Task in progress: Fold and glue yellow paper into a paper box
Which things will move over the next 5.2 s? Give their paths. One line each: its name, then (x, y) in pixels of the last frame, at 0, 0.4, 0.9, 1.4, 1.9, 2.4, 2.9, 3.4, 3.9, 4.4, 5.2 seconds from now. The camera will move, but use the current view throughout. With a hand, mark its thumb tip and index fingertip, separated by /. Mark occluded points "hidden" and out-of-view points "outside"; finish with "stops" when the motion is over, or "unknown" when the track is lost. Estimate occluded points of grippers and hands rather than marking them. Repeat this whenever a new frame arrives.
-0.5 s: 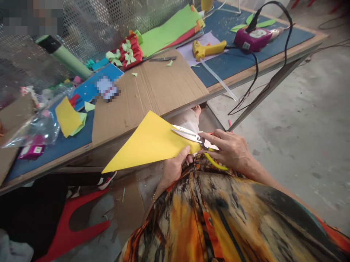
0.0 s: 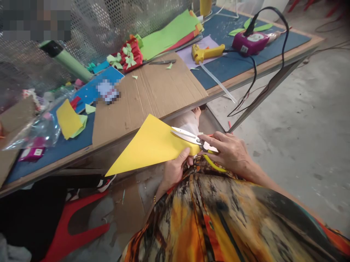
yellow paper sheet: (150, 147) (150, 147) (151, 147) (149, 149) (150, 148) (151, 146) (138, 147) (120, 153) (128, 150) (126, 151) (125, 152)
scissors with yellow and red handles: (200, 142) (200, 143) (199, 143) (200, 142) (200, 142) (201, 143) (215, 140) (198, 145) stops
left hand: (190, 145)/(189, 161) (190, 145)/(189, 161) (190, 145)/(190, 161) (189, 145)/(186, 158) (190, 145)/(188, 160) (192, 145)/(188, 160) (178, 142)/(175, 150) (165, 140)/(165, 144) (171, 140)/(173, 143) stops
right hand: (200, 152)/(199, 137) (199, 151)/(199, 137) (200, 150)/(198, 137) (200, 153)/(199, 138) (200, 152)/(199, 137) (202, 152)/(199, 137) (204, 143)/(204, 131) (196, 154)/(196, 140) (197, 151)/(199, 138) (199, 149)/(199, 138) (200, 146)/(198, 138)

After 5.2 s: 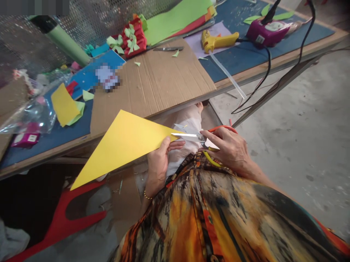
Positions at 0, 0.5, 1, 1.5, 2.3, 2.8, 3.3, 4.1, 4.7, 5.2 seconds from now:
yellow paper sheet: (125, 143) (123, 144) (120, 145) (78, 91) (110, 6) (135, 33) (140, 82) (147, 86) (149, 89) (151, 88)
scissors with yellow and red handles: (202, 139) (201, 140) (202, 141) (203, 85) (186, 64) (186, 64) (187, 63) (177, 20) (166, 33) (162, 26)
left hand: (172, 134)/(173, 138) (174, 134)/(172, 138) (172, 134)/(171, 138) (155, 91)/(161, 106) (159, 50)/(153, 46) (122, 42)/(108, 5) (115, 98)/(121, 100) (164, 105)/(164, 87) (166, 102)/(167, 86) (166, 94)/(156, 70)
right hand: (203, 142)/(201, 133) (201, 144)/(200, 134) (200, 146)/(199, 135) (200, 95)/(198, 81) (133, 11)/(147, 26) (137, 42)/(157, 36) (173, 52)/(183, 61) (173, 25)/(176, 25) (165, 34)/(168, 30) (172, 114)/(159, 85)

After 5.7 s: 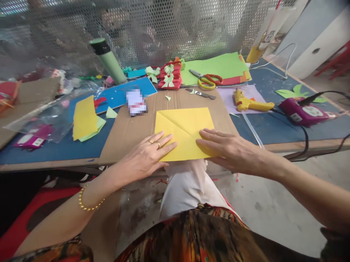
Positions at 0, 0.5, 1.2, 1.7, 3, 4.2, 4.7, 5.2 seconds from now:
yellow paper sheet: (185, 132) (184, 124) (185, 115) (183, 127) (180, 117) stops
left hand: (165, 162)/(176, 146) (161, 126)/(161, 132) (161, 112)/(159, 117) (163, 134)/(167, 137) (155, 114)/(156, 102) (154, 114)/(154, 105) (154, 114)/(154, 106) (155, 113)/(156, 111)
right hand: (204, 155)/(196, 149) (206, 130)/(218, 136) (200, 111)/(204, 111) (198, 141)/(190, 137) (201, 113)/(204, 97) (201, 112)/(204, 99) stops

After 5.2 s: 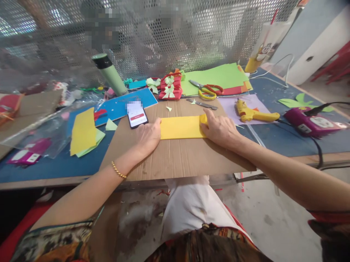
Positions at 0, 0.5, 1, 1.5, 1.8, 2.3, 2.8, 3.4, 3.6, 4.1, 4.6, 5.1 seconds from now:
left hand: (156, 125)/(157, 121) (155, 128)/(159, 127) (155, 126)/(158, 127) (155, 126)/(159, 128) (155, 126)/(159, 128) (155, 127)/(158, 130) (159, 123)/(162, 128) (182, 131)/(171, 121) stops
right hand: (204, 123)/(206, 110) (203, 124)/(206, 121) (204, 125)/(208, 112) (207, 125)/(206, 110) (209, 125)/(208, 109) (209, 124)/(208, 108) (208, 124)/(208, 112) (210, 122)/(207, 117) (194, 133)/(192, 134) (196, 142)/(195, 143) (220, 139)/(211, 143) (195, 135)/(201, 138)

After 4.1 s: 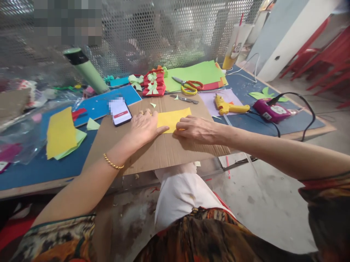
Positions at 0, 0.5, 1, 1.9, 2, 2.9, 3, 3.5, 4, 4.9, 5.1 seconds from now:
left hand: (165, 126)/(154, 117) (165, 127)/(155, 119) (165, 128)/(155, 119) (164, 135)/(159, 135) (161, 135)/(157, 135) (146, 139)/(143, 138) (145, 139)/(142, 139) (137, 140)/(135, 140) (133, 128)/(133, 128) (178, 146)/(174, 129) (180, 147)/(175, 129)
right hand: (180, 135)/(180, 137) (200, 131)/(194, 135) (179, 130)/(184, 132) (179, 130)/(184, 132) (179, 130)/(184, 133) (179, 130)/(185, 132) (178, 130)/(184, 132) (179, 130)/(184, 132) (178, 131)/(184, 132) (189, 149)/(183, 135) (194, 147)/(190, 136)

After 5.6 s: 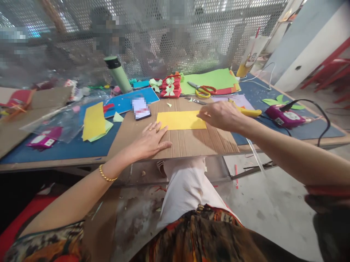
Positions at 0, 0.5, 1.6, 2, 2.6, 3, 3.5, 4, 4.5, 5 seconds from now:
yellow paper sheet: (181, 120) (181, 121) (181, 137) (181, 139) (182, 131) (181, 129) (180, 127) (182, 128) stops
left hand: (173, 142)/(167, 130) (170, 134)/(167, 128) (172, 154)/(177, 145) (172, 164)/(177, 144) (184, 152)/(180, 140) (163, 147)/(166, 150) (161, 133)/(160, 133) (160, 135)/(158, 140) (157, 135)/(158, 130) (157, 135)/(157, 129)
right hand: (200, 115)/(204, 117) (194, 119)/(195, 111) (183, 141)/(179, 129) (187, 140)/(182, 125) (195, 159)/(189, 144) (203, 141)/(201, 146) (201, 131)/(205, 133) (200, 132)/(207, 134) stops

